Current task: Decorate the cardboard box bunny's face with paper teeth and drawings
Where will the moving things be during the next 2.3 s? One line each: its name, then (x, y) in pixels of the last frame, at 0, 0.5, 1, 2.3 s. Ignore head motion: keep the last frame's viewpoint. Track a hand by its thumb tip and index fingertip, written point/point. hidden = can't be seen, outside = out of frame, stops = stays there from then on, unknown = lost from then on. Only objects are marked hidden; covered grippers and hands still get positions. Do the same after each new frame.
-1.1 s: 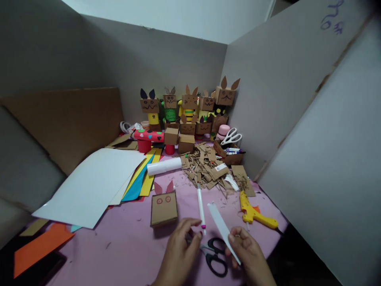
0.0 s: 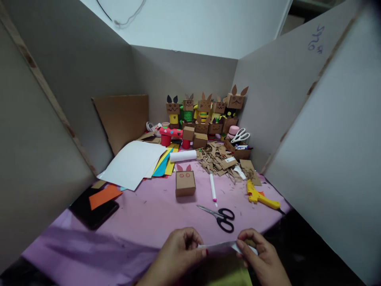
black-handled scissors: (218, 217) (218, 217) (218, 217) (237, 235)
white paper strip: (225, 248) (230, 271) (224, 267) hidden
left hand: (211, 254)/(203, 250) (202, 263)/(194, 269) outside/(196, 279) unknown
right hand: (236, 240)/(237, 244) (245, 258)/(247, 256) (238, 252)/(241, 246) (236, 247)/(229, 230)

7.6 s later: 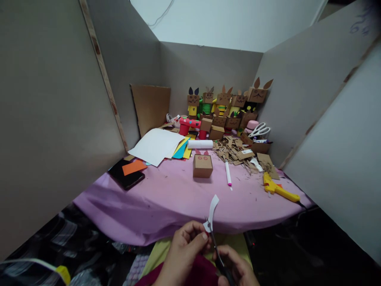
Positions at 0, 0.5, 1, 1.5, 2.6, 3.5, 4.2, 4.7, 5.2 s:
black-handled scissors: hidden hidden hidden (216, 249) (214, 249) (213, 242) (212, 241) (211, 238) (210, 236)
white paper strip: (211, 212) (213, 214) (211, 212) (210, 210) (207, 208) (204, 204) (202, 201) (203, 203) hidden
left hand: (211, 234)/(206, 239) (210, 235)/(207, 240) (209, 235)/(205, 238) (212, 232)/(207, 238) (205, 231)/(202, 235) (197, 226)/(196, 228) (195, 223)/(194, 224) (199, 216)/(196, 221) (203, 218)/(200, 222)

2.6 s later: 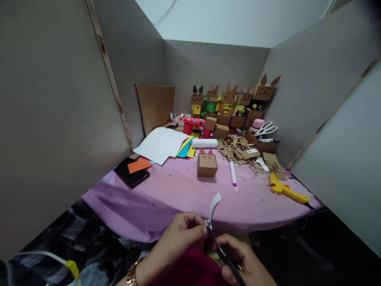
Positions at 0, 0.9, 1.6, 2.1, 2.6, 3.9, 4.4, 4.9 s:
black-handled scissors: (219, 249) (218, 242) (217, 240) (216, 238) (215, 236) (241, 215) (243, 220) (242, 221)
white paper strip: (212, 207) (209, 203) (206, 200) (207, 202) hidden (233, 187) stops
tiny white paper cutout: hidden hidden hidden (201, 213) (205, 215) (223, 221) (227, 226) (226, 225)
left hand: (210, 231)/(206, 234) (201, 225)/(200, 227) (200, 222)/(198, 223) (203, 215)/(200, 220) (208, 218)/(204, 221) (224, 222)/(221, 226) (234, 225)/(228, 230) (228, 222)/(225, 231)
right hand: (222, 274)/(212, 258) (216, 262)/(212, 248) (213, 256)/(211, 246) (213, 255)/(208, 243) (215, 253)/(207, 242) (228, 221)/(232, 209) (227, 225)/(232, 214) (227, 223)/(231, 213)

